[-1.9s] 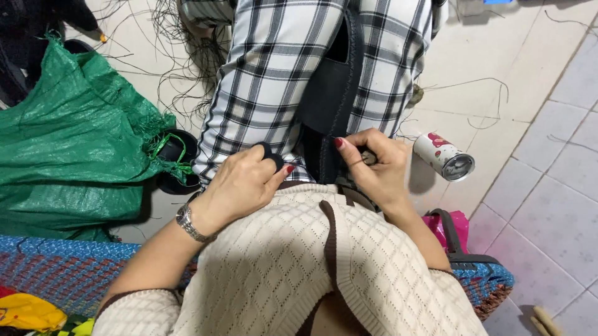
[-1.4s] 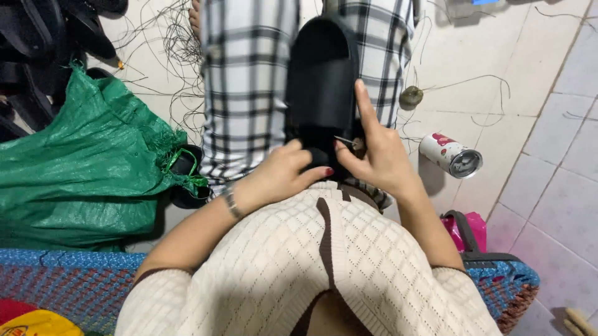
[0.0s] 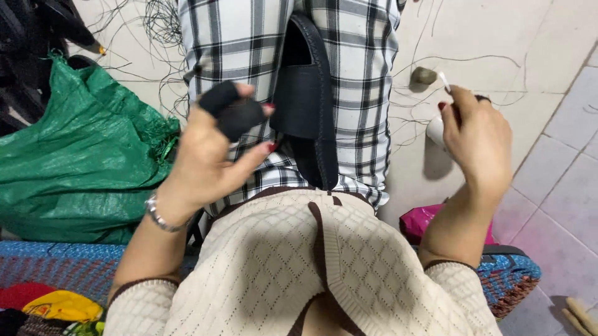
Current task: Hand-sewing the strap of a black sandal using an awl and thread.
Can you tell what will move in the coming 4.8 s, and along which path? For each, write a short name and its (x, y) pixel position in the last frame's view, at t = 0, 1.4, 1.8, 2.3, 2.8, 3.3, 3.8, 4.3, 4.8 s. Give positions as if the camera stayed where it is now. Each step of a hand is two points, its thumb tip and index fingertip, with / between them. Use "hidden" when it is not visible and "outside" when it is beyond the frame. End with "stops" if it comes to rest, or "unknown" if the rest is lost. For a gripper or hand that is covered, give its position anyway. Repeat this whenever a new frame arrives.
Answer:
black slide sandal: (306, 101) (290, 109) (310, 85) (280, 95) (280, 95) (267, 97) (277, 89) (273, 91) (272, 88)
wooden-handled awl: (452, 93) (317, 163) (327, 160) (408, 88) (440, 100) (324, 134) (319, 128) (319, 118) (317, 118)
black sewing thread: (397, 110) (247, 169) (292, 142) (231, 142) (254, 139) (269, 133) stops
left hand: (267, 147)/(270, 112) (171, 170)/(190, 120) (233, 169)/(205, 104) (77, 177)/(88, 165) (73, 155)/(52, 149) (273, 165)/(263, 74) (292, 152)/(276, 75) (289, 146)/(265, 81) (285, 143)/(266, 83)
right hand: (449, 106)/(454, 90) (307, 156)/(324, 103) (307, 152)/(330, 104) (407, 95)/(409, 88) (433, 106)/(429, 99) (328, 140)/(297, 121) (328, 135)/(298, 111) (327, 132)/(297, 114) (316, 130)/(296, 116)

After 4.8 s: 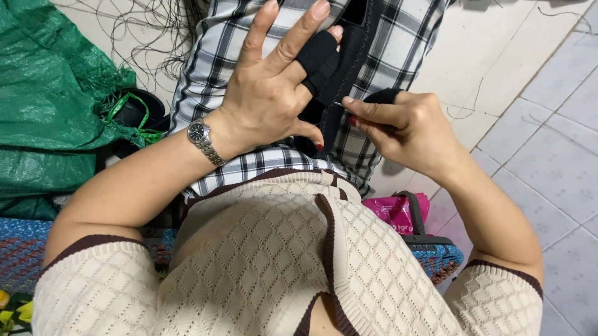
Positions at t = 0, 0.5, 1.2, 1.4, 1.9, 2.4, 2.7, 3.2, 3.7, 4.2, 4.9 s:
wooden-handled awl: (376, 114) (385, 129) (372, 119) (389, 140) (379, 125) (378, 127) (374, 123) (382, 126) (398, 146) (376, 119) (398, 135)
black sewing thread: (321, 119) (321, 119) (321, 119) (321, 119) (321, 119) (321, 119) (321, 119) (321, 119) (299, 160) (319, 118) (346, 126)
left hand: (325, 131)/(332, 62) (316, 123)/(308, 95) (333, 138)/(337, 48) (331, 135)/(343, 51) (318, 145)/(348, 53) (321, 147)/(349, 54) (322, 136)/(341, 71) (331, 141)/(321, 78) (298, 148)/(306, 135) (313, 122)/(312, 108) (332, 116)/(331, 103)
right hand: (364, 126)/(350, 106) (367, 123)/(364, 104) (357, 126)/(357, 100) (402, 153)/(373, 113) (383, 135)/(356, 108) (379, 141)/(354, 107) (377, 134)/(351, 108) (361, 118)/(361, 104) (302, 168)/(303, 166) (359, 113)/(353, 107) (357, 144)/(363, 140)

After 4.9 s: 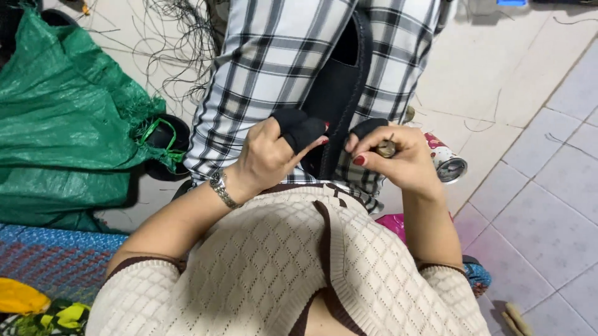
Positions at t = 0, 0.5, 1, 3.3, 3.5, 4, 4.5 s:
wooden-handled awl: (384, 148) (381, 157) (369, 182) (429, 128) (392, 150) (384, 152) (369, 174)
black sewing thread: (336, 142) (341, 150) (308, 151) (379, 127) (349, 147) (335, 140) hidden
left hand: (322, 134)/(319, 123) (328, 133)/(319, 125) (296, 171)/(307, 125) (306, 158)/(280, 152) (306, 197)/(319, 179) (304, 172)/(275, 175) (345, 188)/(326, 182)
right hand: (347, 158)/(353, 154) (360, 158)/(362, 151) (353, 184)/(339, 175) (429, 127)/(438, 113) (359, 138)/(366, 135) (354, 135)/(358, 138) (352, 161)/(385, 104)

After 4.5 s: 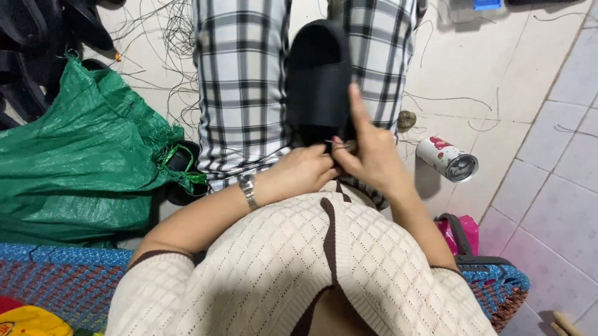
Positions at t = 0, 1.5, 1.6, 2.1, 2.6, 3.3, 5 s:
wooden-handled awl: (346, 146) (361, 127) (359, 123) (348, 118) (347, 119) (347, 119) hidden
black sewing thread: hidden hidden hidden hidden hidden (303, 127) (411, 132)
left hand: (335, 174)/(318, 172) (303, 107)/(296, 114) (301, 107)/(294, 114) (297, 102)/(284, 113) (298, 113)/(290, 110) (298, 135)/(297, 124) (239, 140)/(221, 154)
right hand: (333, 142)/(351, 82) (367, 139)/(339, 109) (364, 135)/(337, 107) (353, 125)/(328, 105) (338, 124)/(327, 113) (337, 119)/(339, 121) (510, 131)/(516, 111)

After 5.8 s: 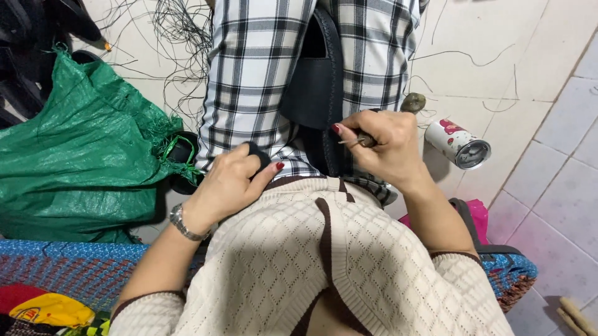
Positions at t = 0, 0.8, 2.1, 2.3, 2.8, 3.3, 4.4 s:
black slide sandal: (314, 93) (311, 93) (307, 94) (310, 77) (320, 78) (297, 93) (307, 93)
wooden-handled awl: (364, 140) (365, 126) (354, 128) (368, 113) (370, 113) (338, 127) (345, 132)
black sewing thread: (327, 133) hidden hidden hidden hidden (287, 145) hidden
left hand: (277, 171)/(251, 181) (309, 159)/(293, 69) (328, 157)/(288, 84) (312, 164)/(289, 126) (280, 172)/(261, 174) (277, 156)/(283, 137) (307, 163)/(286, 70)
right hand: (337, 128)/(341, 131) (360, 131)/(336, 115) (351, 128)/(347, 117) (357, 124)/(350, 116) (360, 121)/(352, 110) (340, 130)/(334, 126) (359, 144)/(338, 117)

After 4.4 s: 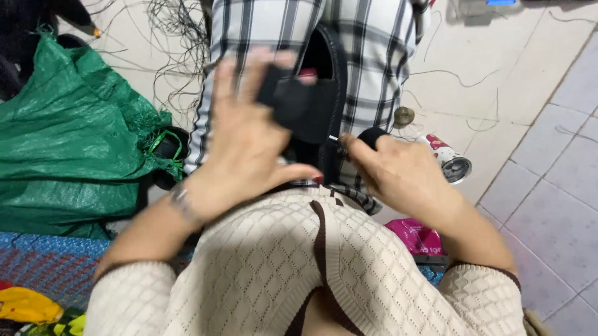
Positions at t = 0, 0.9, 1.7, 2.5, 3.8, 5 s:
wooden-handled awl: (353, 145) (355, 136) (350, 136) (410, 144) hidden (392, 131)
black sewing thread: hidden hidden (309, 138) (357, 124) (495, 128) (350, 122)
left hand: (315, 171)/(305, 81) (319, 156)/(316, 102) (308, 140)/(304, 135) (278, 145)/(280, 127) (168, 113)/(160, 101) (299, 178)/(270, 185)
right hand: (366, 157)/(348, 130) (358, 139)/(360, 133) (349, 137)/(351, 137) (395, 161)/(391, 119) (529, 133)/(504, 149) (364, 114)/(367, 123)

